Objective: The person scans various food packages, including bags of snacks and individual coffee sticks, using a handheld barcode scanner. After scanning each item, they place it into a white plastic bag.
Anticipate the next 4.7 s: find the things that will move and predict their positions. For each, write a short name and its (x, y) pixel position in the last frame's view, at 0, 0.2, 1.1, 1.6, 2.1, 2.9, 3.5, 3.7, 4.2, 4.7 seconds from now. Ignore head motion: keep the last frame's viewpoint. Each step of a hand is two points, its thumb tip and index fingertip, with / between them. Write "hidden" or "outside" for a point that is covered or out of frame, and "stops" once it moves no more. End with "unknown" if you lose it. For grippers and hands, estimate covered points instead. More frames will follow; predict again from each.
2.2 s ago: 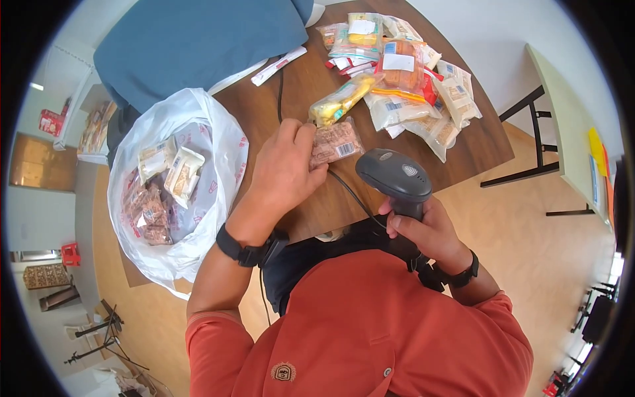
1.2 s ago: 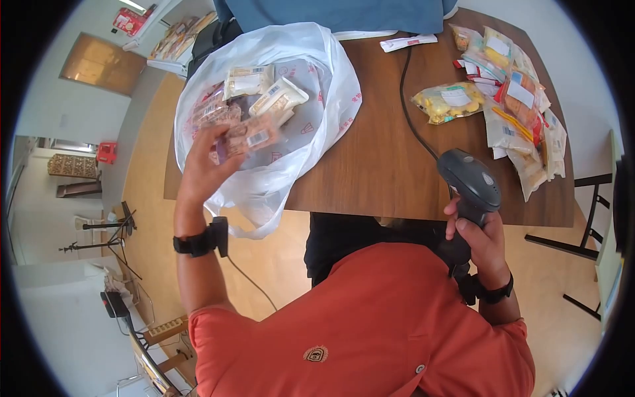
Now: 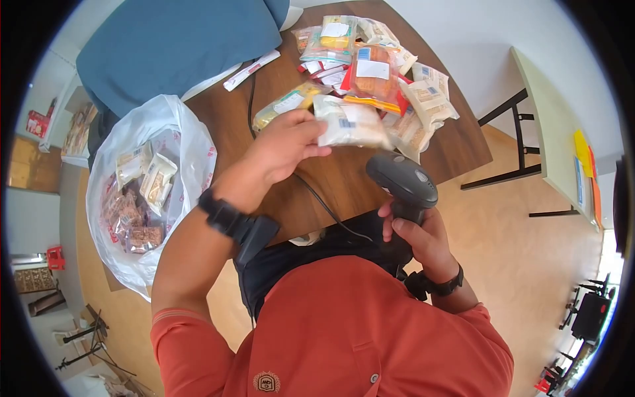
dark gray barcode scanner: (405, 185) (386, 182) (301, 209) (307, 207) (339, 197) (402, 194) (394, 176) (381, 173) (362, 177) (359, 178)
white snack packet: (350, 123) (305, 139) (242, 168) (218, 193) (156, 213) stops
orange pastry packet: (373, 76) (373, 76) (373, 76) (373, 76) (373, 76) (371, 89) (301, 126) (296, 138) (296, 171) (289, 175)
left hand: (325, 122)/(322, 130) (276, 150)/(273, 157) (225, 205)/(225, 208) (188, 225)/(187, 227) (126, 212)/(120, 202) (348, 118)/(352, 101) (253, 135)/(263, 129) (250, 153)/(261, 150) (249, 179)/(259, 175) (241, 187)/(250, 183)
right hand: (397, 222)/(389, 197) (383, 221)/(371, 196) (311, 254)/(294, 225) (314, 255)/(301, 237) (344, 240)/(332, 217) (397, 234)/(389, 216) (391, 216)/(380, 193) (380, 214)/(368, 188) (360, 219)/(352, 195) (353, 220)/(344, 196)

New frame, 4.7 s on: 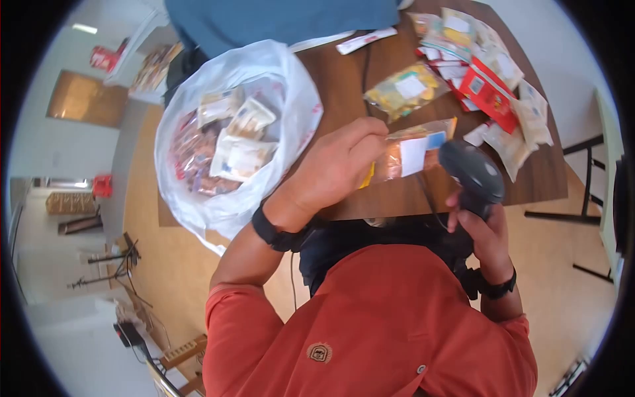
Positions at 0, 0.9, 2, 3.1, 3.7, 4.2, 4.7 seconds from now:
dark gray barcode scanner: (473, 177) (476, 184) (523, 202) (458, 176) (481, 171) (505, 179) (542, 216)
orange pastry packet: (411, 154) (210, 129) stops
white snack packet: (532, 122) (532, 122) (471, 116) (390, 151) (150, 158) (183, 147) (183, 147)
left hand: (361, 152)/(376, 150) (176, 134)/(177, 116) (449, 107)/(442, 110) (361, 145)/(353, 150) (140, 174)/(142, 169) (163, 152)/(147, 150) (486, 146)/(484, 128)
right hand: (459, 216)/(454, 190) (466, 221)/(463, 199) (509, 237)/(504, 212) (448, 218)/(439, 197) (475, 202)/(464, 174) (496, 212)/(488, 188) (526, 242)/(527, 214)

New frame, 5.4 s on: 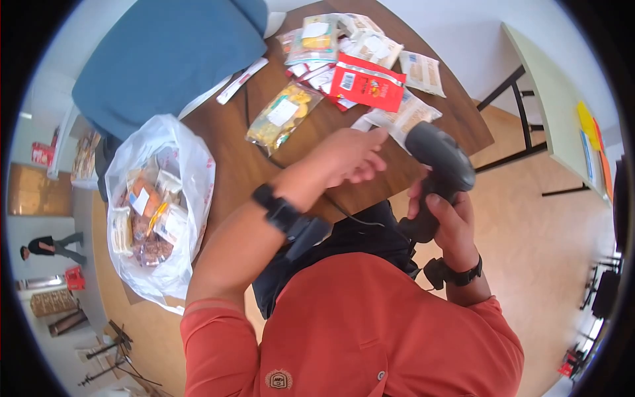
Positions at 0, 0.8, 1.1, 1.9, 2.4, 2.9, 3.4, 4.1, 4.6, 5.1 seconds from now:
dark gray barcode scanner: (442, 163) (356, 166) (289, 184) (284, 187) (322, 179) (393, 181) (429, 186) (314, 202) (286, 205) (298, 192)
white snack packet: (407, 117) (229, 164) (215, 188) (220, 204) (122, 197) hidden hidden (122, 194) stops
red snack packet: (367, 83) (367, 83) (367, 83) (367, 83) (367, 83) (367, 83) (359, 89) (246, 180) (241, 190) (197, 223)
left hand: (383, 134)/(377, 150) (211, 192)/(222, 186) (202, 220)/(208, 210) (199, 233)/(203, 223) (104, 213)/(109, 210) (293, 109)/(288, 105) (332, 78)/(325, 79) (227, 153)/(234, 161) (222, 168)/(228, 174) (160, 219)/(166, 219)
right hand: (432, 198)/(424, 167) (359, 205)/(344, 184) (302, 225)/(291, 207) (294, 227)/(284, 214) (328, 213)/(314, 198) (392, 215)/(382, 197) (424, 219)/(414, 203) (325, 244)/(314, 225) (298, 246)/(288, 228) (306, 229)/(294, 221)

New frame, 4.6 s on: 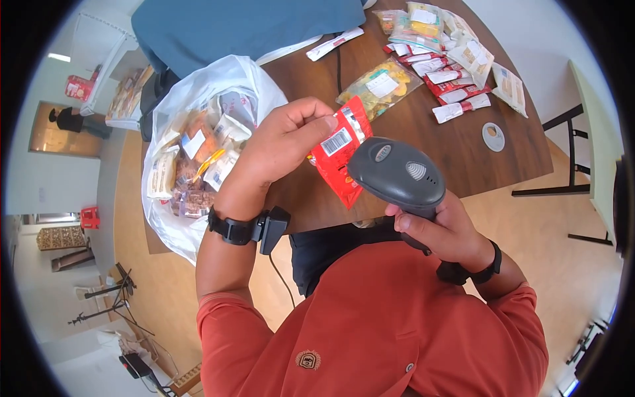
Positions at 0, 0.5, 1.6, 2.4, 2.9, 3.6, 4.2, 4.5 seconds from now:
dark gray barcode scanner: (400, 179) (412, 169) (496, 194) (526, 194) (539, 207) (424, 172) (374, 179) (381, 175)
red snack packet: (340, 151) (272, 177) (190, 202) stops
white snack packet: (509, 88) (509, 88) (509, 88) (509, 88) (513, 107) (338, 155) (303, 182) (269, 190)
left hand: (335, 121)/(338, 130) (233, 163)/(240, 165) (446, 119)/(438, 104) (489, 102)/(485, 91) (503, 94)/(506, 93) (300, 161)/(304, 156) (265, 192)/(270, 186) (226, 196)/(229, 189)
right hand: (404, 223)/(396, 203) (411, 208)/(400, 197) (487, 224)/(481, 210) (516, 224)/(511, 203) (529, 233)/(527, 209) (432, 214)/(422, 197) (382, 225)/(374, 213) (385, 221)/(372, 207)

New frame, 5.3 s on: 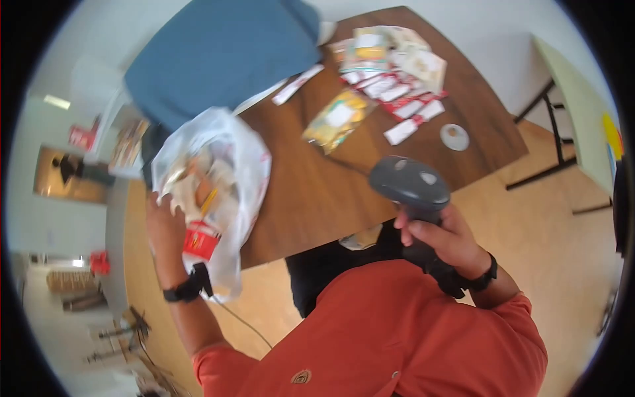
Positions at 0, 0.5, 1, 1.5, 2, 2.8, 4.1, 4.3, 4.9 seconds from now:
dark gray barcode scanner: (413, 189) (476, 173) (475, 161) (491, 174) (448, 159) (409, 162) (401, 162) (428, 155) (490, 149)
white snack packet: (426, 68) (426, 68) (426, 68) (443, 68) (356, 142) (329, 149) (208, 154) stops
left hand: (174, 206)/(170, 195) (407, 73)/(404, 65) (401, 76)/(400, 73) (416, 73)/(417, 69) (316, 134)/(316, 131) (305, 156)/(300, 148) (187, 143)/(176, 131) (291, 82)/(289, 71) (411, 46)/(398, 41)
right hand: (415, 222)/(404, 205) (472, 205)/(462, 185) (473, 191)/(462, 175) (485, 202)/(476, 182) (449, 189)/(435, 170) (410, 195)/(398, 175) (404, 195)/(392, 178) (429, 186)/(417, 169) (487, 175)/(476, 163)

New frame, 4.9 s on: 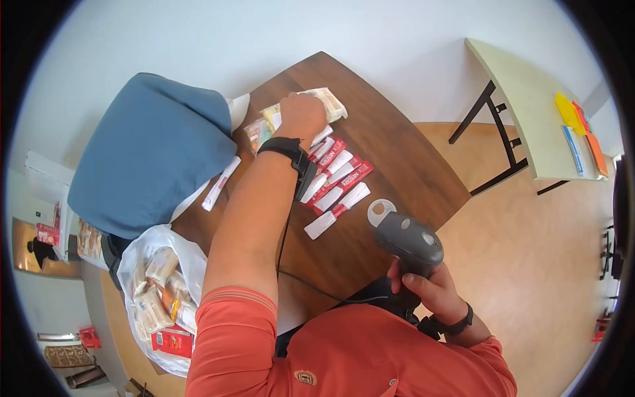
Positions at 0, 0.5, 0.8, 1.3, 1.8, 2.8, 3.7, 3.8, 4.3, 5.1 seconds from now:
dark gray barcode scanner: (411, 244) (393, 240) (366, 261) (283, 304) (274, 315) (313, 293) (329, 287) (324, 286) (282, 297) (297, 290)
white snack packet: (325, 103) (308, 164) (264, 243) (229, 305) (230, 312) hidden (177, 278) stops
clear bag of yellow snacks: (265, 214) (265, 214) (265, 214) (265, 214) (265, 214) (265, 214) (253, 239) (247, 250) (237, 288) (149, 286)
left hand: (323, 115)/(310, 111) (283, 167)/(277, 166) (234, 246)/(237, 241) (201, 318)/(202, 313) (203, 325)/(202, 320) (190, 275)/(181, 263) (239, 265)/(223, 246) (234, 279)/(217, 260) (230, 316)/(210, 300) (150, 308)/(131, 299)
right hand: (406, 277)/(395, 264) (392, 274)/(380, 257) (368, 294)/(355, 277) (296, 334)/(285, 324) (289, 346)/(278, 336) (322, 324)/(310, 309) (336, 317)/(325, 304) (331, 318)/(319, 304) (294, 327)/(284, 312) (308, 318)/(294, 301)

